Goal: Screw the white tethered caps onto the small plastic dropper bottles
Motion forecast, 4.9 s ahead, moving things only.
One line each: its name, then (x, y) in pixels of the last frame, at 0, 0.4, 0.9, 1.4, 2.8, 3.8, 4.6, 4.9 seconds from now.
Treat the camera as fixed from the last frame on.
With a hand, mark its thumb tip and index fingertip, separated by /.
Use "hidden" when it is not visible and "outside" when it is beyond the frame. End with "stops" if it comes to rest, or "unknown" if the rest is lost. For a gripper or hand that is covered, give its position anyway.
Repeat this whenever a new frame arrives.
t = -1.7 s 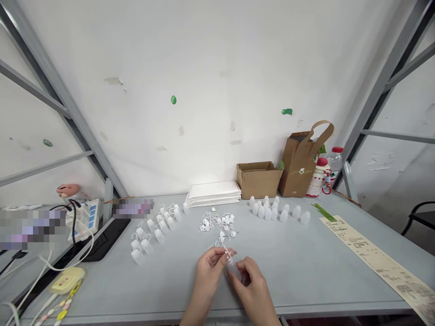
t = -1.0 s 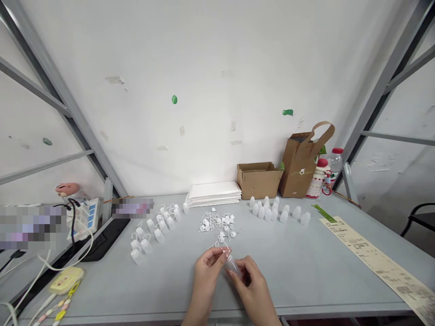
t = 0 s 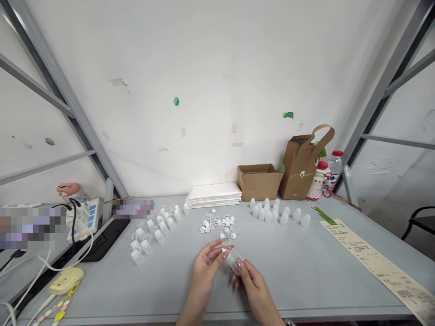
translucent dropper bottle: (235, 263) (234, 263) (233, 267) (244, 259) (233, 266) stops
white bottle cap: (225, 250) (225, 252) (224, 257) (235, 249) (223, 258) stops
left hand: (227, 250)/(225, 241) (228, 251)/(226, 246) (227, 256)/(225, 248) (213, 240)/(227, 240) (215, 244)/(223, 249) (217, 244)/(223, 248) (216, 244)/(223, 249) (218, 245)/(224, 252)
right hand: (237, 262)/(231, 275) (236, 264)/(232, 273) (237, 264)/(233, 277) (244, 260)/(241, 256) (232, 271)/(231, 268) stops

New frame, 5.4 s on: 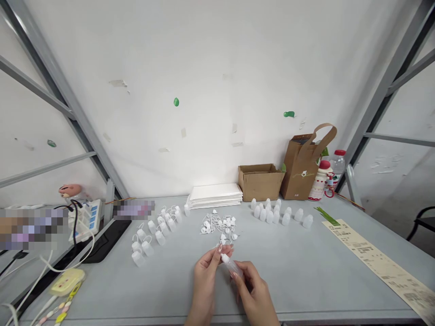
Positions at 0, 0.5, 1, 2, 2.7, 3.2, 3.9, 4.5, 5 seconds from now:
translucent dropper bottle: (233, 268) (224, 262) (165, 257) (168, 244) (169, 240) stops
white bottle cap: (225, 258) (215, 256) (165, 252) (166, 239) (167, 235) stops
translucent dropper bottle: (286, 219) (286, 219) (286, 219) (286, 219) (286, 219) (286, 219) (286, 219) (245, 266) (243, 265)
left hand: (223, 249)/(227, 247) (222, 255)/(219, 246) (173, 252)/(169, 247) (170, 246)/(164, 247) (174, 246)/(171, 257) (207, 259)/(205, 268) (216, 263)/(215, 272) (212, 249)/(224, 247) (213, 247)/(219, 250)
right hand: (234, 271)/(230, 270) (233, 275)/(229, 263) (232, 276)/(229, 266) (232, 277)/(228, 268) (230, 277)/(227, 269) (290, 225)/(291, 219) (285, 217)/(288, 218) (243, 264)/(244, 265) (242, 265)/(240, 264)

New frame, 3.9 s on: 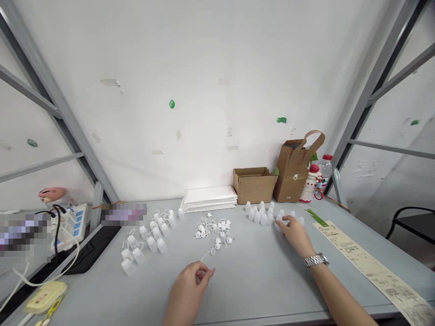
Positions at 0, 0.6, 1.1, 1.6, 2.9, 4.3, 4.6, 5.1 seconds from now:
translucent dropper bottle: (279, 221) (240, 270) (239, 269) (238, 271) (233, 271) stops
white plastic tether strap: (207, 254) hidden hidden hidden (223, 270) (226, 251) stops
left hand: (211, 268)/(210, 277) (206, 254)/(218, 251) (208, 252)/(214, 255) (206, 250)/(213, 251) (230, 259)/(233, 258) (233, 259)/(239, 260) (234, 262)/(237, 256) (234, 259)/(239, 265)
right hand: (278, 219)/(280, 220) (238, 268)/(239, 268) (237, 269)/(235, 268) (237, 271)/(235, 270) (231, 275)/(229, 270) (230, 279)/(229, 275) stops

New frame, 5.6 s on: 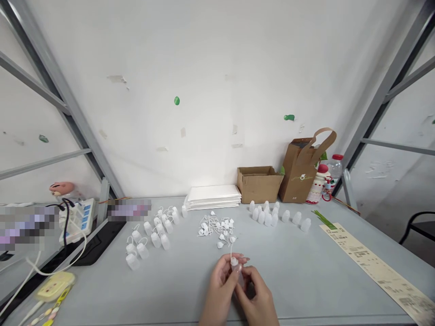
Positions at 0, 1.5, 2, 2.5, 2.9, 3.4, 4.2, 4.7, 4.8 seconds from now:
left hand: (241, 262)/(242, 256) (238, 265)/(243, 257) (235, 264)/(243, 256) (232, 265)/(242, 260) (232, 266)/(241, 261) (236, 259)/(239, 259) (236, 263)/(241, 253) (235, 266)/(242, 254) (236, 267)/(243, 255)
right hand: (235, 276)/(234, 275) (236, 279)/(234, 279) (233, 278)/(235, 281) (233, 279)/(234, 283) (233, 280)/(234, 283) (234, 279)/(233, 277) (238, 278)/(238, 282) stops

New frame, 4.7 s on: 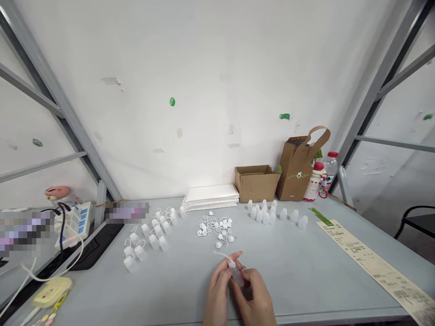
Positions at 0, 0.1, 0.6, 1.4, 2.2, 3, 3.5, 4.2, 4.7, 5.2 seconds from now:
translucent dropper bottle: (237, 275) (237, 275) (238, 276) (236, 275) (236, 276) (243, 262) (239, 266) (238, 267) (237, 271) (236, 275)
white plastic tether strap: (224, 255) (225, 254) (226, 254) (226, 253) (227, 254) (243, 239) (237, 246) (235, 247) (230, 250) (227, 248)
white bottle cap: (219, 244) (219, 244) (219, 244) (219, 244) (219, 244) (219, 244) (219, 246) (220, 248) (221, 252) (228, 257)
left hand: (233, 266)/(240, 253) (234, 266)/(241, 254) (235, 265)/(241, 255) (232, 266)/(241, 254) (229, 264)/(238, 255) (222, 250)/(224, 240) (215, 248)/(221, 246) (220, 248)/(222, 244) (220, 250)/(221, 249) (230, 256)/(232, 255)
right hand: (235, 277)/(236, 284) (236, 277)/(236, 284) (236, 277)/(236, 284) (232, 276)/(238, 287) (233, 281)/(237, 286) (242, 270)/(234, 267) (238, 272)/(232, 267) (236, 273)/(231, 267) (235, 278)/(233, 276) (233, 281)/(233, 281)

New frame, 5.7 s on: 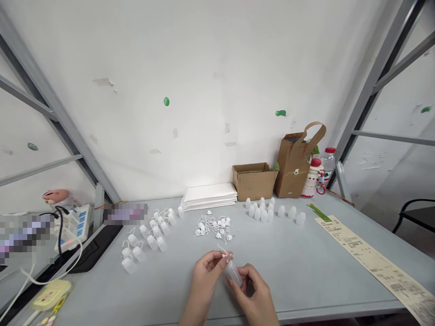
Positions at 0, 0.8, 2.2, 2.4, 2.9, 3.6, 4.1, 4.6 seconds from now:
white plastic tether strap: (222, 249) (234, 251) (220, 253) (226, 249) (228, 250) (232, 253) hidden hidden
right hand: (230, 276)/(233, 280) (239, 268)/(232, 278) (234, 274)/(234, 276) (237, 274)/(236, 274) (235, 272)/(226, 264) (235, 269)/(229, 263) (236, 269)/(229, 280) (233, 273)/(227, 272)

